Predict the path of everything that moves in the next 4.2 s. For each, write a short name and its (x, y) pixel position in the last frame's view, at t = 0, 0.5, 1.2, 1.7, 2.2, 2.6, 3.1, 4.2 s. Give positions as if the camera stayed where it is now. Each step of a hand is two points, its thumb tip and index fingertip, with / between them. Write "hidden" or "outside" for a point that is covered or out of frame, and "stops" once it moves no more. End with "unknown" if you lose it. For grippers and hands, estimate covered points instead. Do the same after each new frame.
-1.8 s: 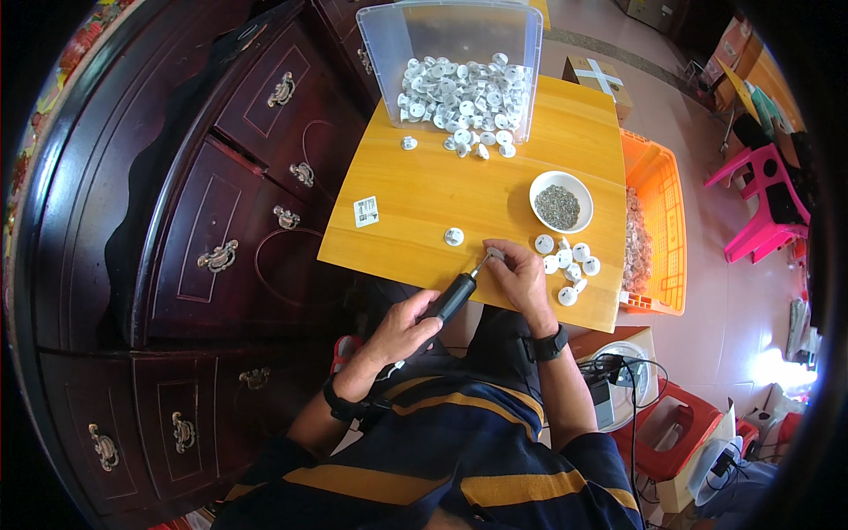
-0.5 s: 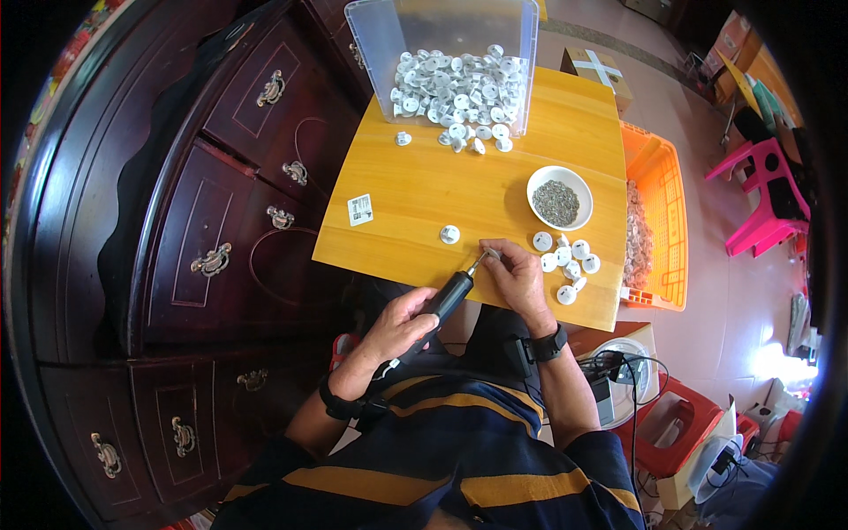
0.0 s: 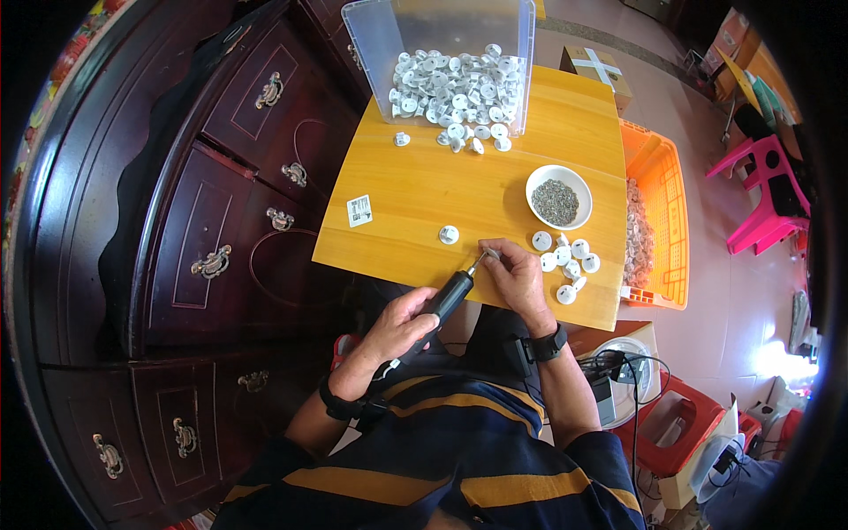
black electric screwdriver: (445, 301) (447, 300) (435, 305) (431, 311) (430, 312) (421, 315) (420, 319) (431, 326)
left hand: (435, 320)/(444, 300) (438, 317)/(449, 301) (427, 323)/(436, 303) (421, 331)/(431, 311) (422, 331)/(430, 312) (415, 335)/(421, 315) (413, 340)/(419, 319) (422, 351)/(428, 318)
right hand: (488, 258)/(485, 244) (489, 255)/(486, 243) (539, 268)/(543, 249) (563, 182)/(566, 175) (552, 191)/(554, 189) (553, 186)/(555, 187) (552, 178)/(558, 182) (532, 202)/(537, 200)

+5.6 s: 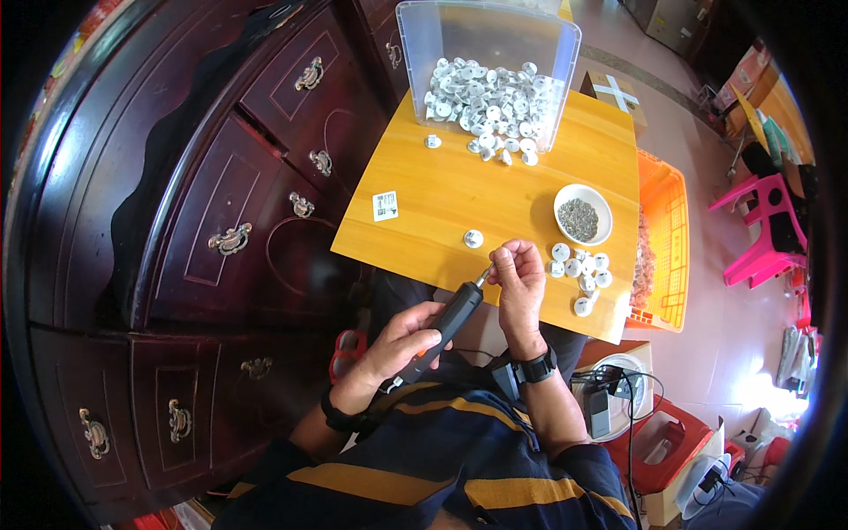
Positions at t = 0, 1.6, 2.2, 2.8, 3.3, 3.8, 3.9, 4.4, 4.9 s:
black electric screwdriver: (450, 318) (434, 296) (431, 293) (439, 292) (444, 296) (446, 297) (446, 297) (449, 301) (458, 304)
white round plastic part: (473, 238) (473, 238) (473, 237) (505, 237) (509, 244) (509, 245) (511, 247) (513, 248) (512, 254)
left hand: (439, 334)/(453, 315) (425, 318)/(434, 295) (424, 316)/(431, 293) (430, 315)/(438, 292) (435, 318)/(442, 297) unknown
right hand: (502, 249)/(504, 248) (484, 251)/(487, 237) (473, 244)/(478, 232) (517, 231)/(503, 227) (505, 253)/(502, 236) (502, 245)/(502, 240) (504, 244)/(505, 240) (507, 247)/(505, 234) (505, 251)/(504, 247)

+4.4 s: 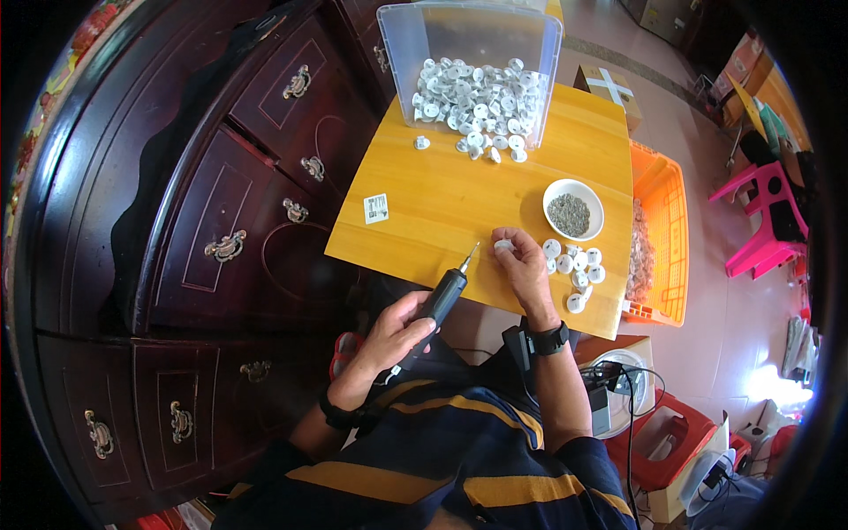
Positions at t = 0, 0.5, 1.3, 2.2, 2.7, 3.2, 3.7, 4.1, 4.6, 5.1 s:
black electric screwdriver: (440, 301) (449, 303) (454, 302) (454, 302) (451, 302) (452, 303) (453, 299) (453, 294) stops
left hand: (432, 323)/(440, 301) (444, 323)/(449, 303) (449, 321)/(453, 303) (449, 321)/(453, 302) (443, 317)/(453, 301) (444, 317)/(453, 303) (445, 314)/(454, 300) (449, 311)/(453, 297) (448, 305)/(450, 290) (450, 300)/(460, 290)
right hand: (498, 245)/(496, 232) (497, 250)/(496, 246) (496, 253)/(495, 248) (494, 255)/(495, 247) (494, 257)/(494, 248) (494, 258)/(494, 249) (495, 256)/(494, 249) stops

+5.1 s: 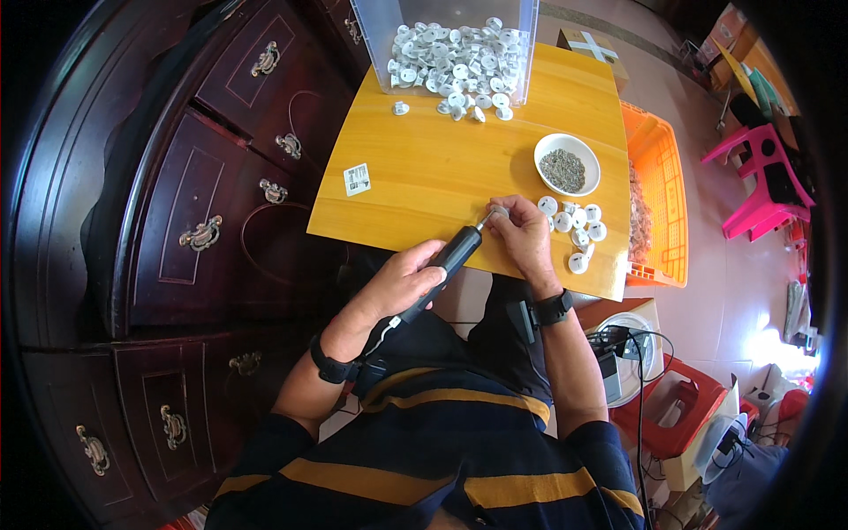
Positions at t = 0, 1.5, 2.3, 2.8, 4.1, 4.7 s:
black electric screwdriver: (449, 258) (427, 200) (424, 198) (424, 198) (427, 204) (407, 200)
small bunch of white plastic parts: (576, 228) (563, 215) (581, 212) hidden hidden hidden
left hand: (443, 269)/(453, 258) (432, 206)/(434, 196) (425, 207)/(426, 194) (421, 209)/(423, 196) (434, 203)/(436, 196) (428, 203)/(411, 186)
right hand: (492, 213)/(491, 207) (539, 208)/(583, 192) (568, 209)/(584, 196) (645, 162)/(659, 148) (604, 216)/(627, 205) (606, 216)/(627, 205)

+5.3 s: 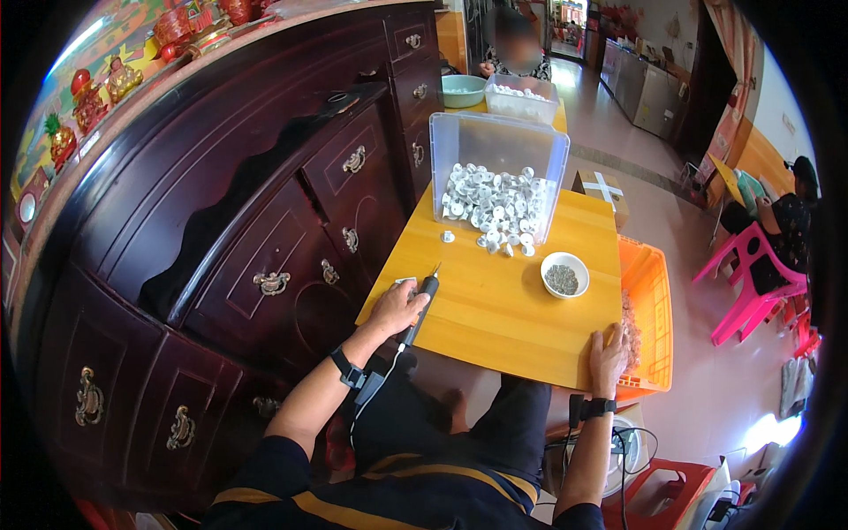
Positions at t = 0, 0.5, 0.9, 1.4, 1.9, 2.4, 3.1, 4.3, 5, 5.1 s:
large pile of white plastic parts: (498, 204) (498, 204) (498, 204) (493, 205) (493, 213) (484, 226) (494, 236) stops
left hand: (425, 296)/(413, 286) (419, 281)/(406, 273) (427, 234)/(415, 217) (475, 173)/(457, 163) (487, 195)/(470, 185) (474, 193)/(465, 181) (432, 212)/(421, 203) (466, 259)/(455, 242) (446, 278)/(446, 276) (451, 275)/(454, 271)

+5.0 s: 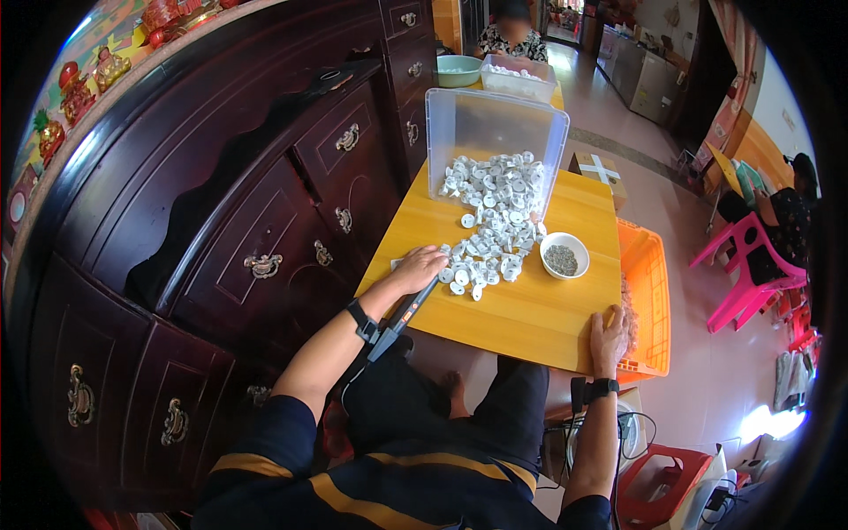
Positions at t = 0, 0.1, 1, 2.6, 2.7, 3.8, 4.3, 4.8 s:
left hand: (442, 258)/(442, 256) (448, 255)/(450, 251) (386, 263)/(367, 245) (522, 491)/(597, 429) (507, 489)/(581, 465) (550, 91)/(624, 128) (552, 24)/(621, 69) outside
right hand: (599, 316)/(615, 307) (599, 316)/(616, 306) (600, 305)/(617, 300) (527, 490)/(590, 384) (573, 415)/(598, 472) (575, 116)/(506, 100) (574, 68)/(522, 19) (635, 90)/(618, 33)

